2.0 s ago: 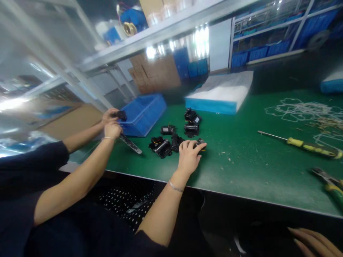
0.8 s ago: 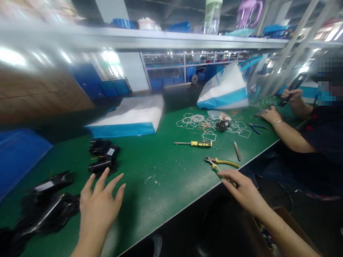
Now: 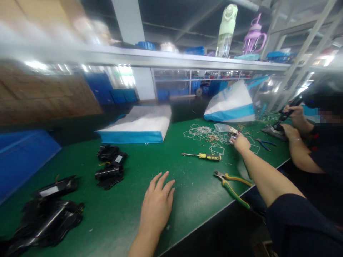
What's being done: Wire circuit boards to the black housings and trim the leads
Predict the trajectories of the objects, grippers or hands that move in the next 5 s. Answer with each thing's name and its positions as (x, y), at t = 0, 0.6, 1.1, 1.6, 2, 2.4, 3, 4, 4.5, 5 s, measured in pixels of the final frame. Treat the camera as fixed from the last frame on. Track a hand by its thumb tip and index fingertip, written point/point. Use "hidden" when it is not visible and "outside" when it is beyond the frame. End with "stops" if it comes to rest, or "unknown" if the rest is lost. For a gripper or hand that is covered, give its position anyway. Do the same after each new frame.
black plastic housing: (234, 139) (198, 164) (185, 197) (193, 180) (197, 176) (209, 177) (195, 186) stops
white-framed circuit board with wires and blue battery: (234, 131) (181, 162) (166, 224) (164, 219) (172, 214) (175, 209) (165, 221) (159, 210) stops
green and yellow cutting pliers: (228, 182) (228, 182) (228, 182) (228, 182) (228, 182) (228, 182) (228, 182) (233, 199) (206, 231) (203, 226)
left hand: (172, 189)/(175, 182) (170, 192)/(170, 174) (181, 213)/(176, 187) (175, 207)/(177, 184) (187, 199)/(181, 197) (171, 187)/(174, 197) (161, 193)/(157, 193) (186, 195)/(186, 191) (185, 198)/(186, 198) (185, 199)/(186, 201)
right hand: (231, 139)/(236, 138) (205, 172)/(204, 166) (196, 202)/(193, 189) (195, 184)/(195, 168) (202, 176)/(200, 164) (212, 173)/(212, 164) (198, 180)/(200, 168) (233, 198)/(228, 197) (209, 233)/(202, 238) (202, 225)/(197, 234)

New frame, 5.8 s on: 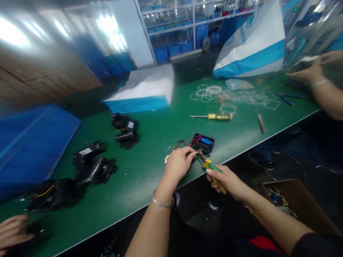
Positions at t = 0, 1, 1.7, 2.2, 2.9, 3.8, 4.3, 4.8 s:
black plastic housing: (203, 143) (203, 144) (199, 142) (205, 134) (174, 137) (165, 144) stops
white-framed circuit board with wires and blue battery: (171, 159) (170, 159) (171, 159) (193, 160) (184, 162) (181, 167) (184, 158) (189, 167)
green and yellow cutting pliers: (211, 168) (233, 137) stops
left hand: (194, 153)/(195, 155) (187, 152)/(190, 139) (196, 147)/(195, 151) (198, 149)/(196, 153) (181, 138)/(178, 131) (167, 142)/(168, 129) (173, 139)/(174, 137) (171, 138)/(173, 137)
right hand: (208, 170)/(207, 173) (201, 150)/(204, 134) (202, 142)/(201, 132) (208, 130)/(208, 124) (183, 139)/(184, 128) (173, 152)/(181, 162) (175, 157)/(182, 165) (182, 167)/(190, 175)

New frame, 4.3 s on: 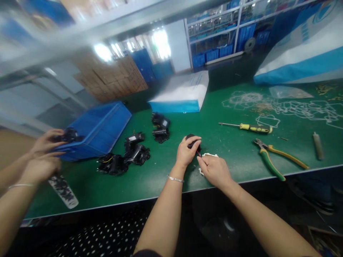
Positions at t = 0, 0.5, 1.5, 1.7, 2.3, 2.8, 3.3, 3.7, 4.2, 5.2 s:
black plastic housing: (193, 143) (192, 143) (190, 141) (191, 142) (180, 139) (183, 143) (183, 139) (180, 141) stops
white-framed circuit board with wires and blue battery: (208, 163) (212, 173) (214, 204) (216, 208) (252, 255) (266, 219) (228, 172) (218, 166) (225, 151) (268, 167)
left hand: (199, 142)/(201, 140) (198, 141)/(199, 140) (197, 141)/(198, 140) (197, 141)/(198, 140) (186, 134)/(186, 133) (187, 138)/(188, 135) (188, 140)/(188, 134) (199, 143)/(200, 132) (199, 141)/(203, 145) (209, 157)/(213, 155)
right hand: (199, 160)/(204, 169) (205, 171)/(211, 181) (211, 179)/(208, 186) (212, 181)/(209, 190) (243, 217)/(239, 225) (273, 187)/(260, 194) (250, 136)/(233, 136) (233, 137)/(224, 138) (263, 131)/(253, 135) (322, 124)/(306, 129)

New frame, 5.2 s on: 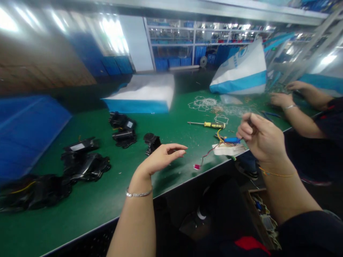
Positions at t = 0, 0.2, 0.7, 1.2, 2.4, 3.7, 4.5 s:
black plastic housing: (152, 143) (152, 143) (152, 143) (152, 143) (152, 143) (171, 158) (171, 159)
white-framed circuit board with wires and blue battery: (228, 149) (254, 153) (308, 178) hidden hidden hidden hidden
yellow-handled screwdriver: (208, 125) (208, 125) (208, 125) (208, 125) (208, 125) (210, 181) (201, 186)
left hand: (185, 152)/(187, 150) (184, 152)/(185, 147) (187, 152)/(185, 146) (186, 151)/(185, 146) (147, 135)/(139, 131) (172, 138)/(172, 147) (170, 140)/(171, 149)
right hand: (252, 115)/(245, 119) (272, 116)/(266, 121) (330, 151)/(319, 161) (318, 179)/(318, 182) (195, 160)/(193, 159) (219, 184)/(213, 187) (210, 189)/(209, 199)

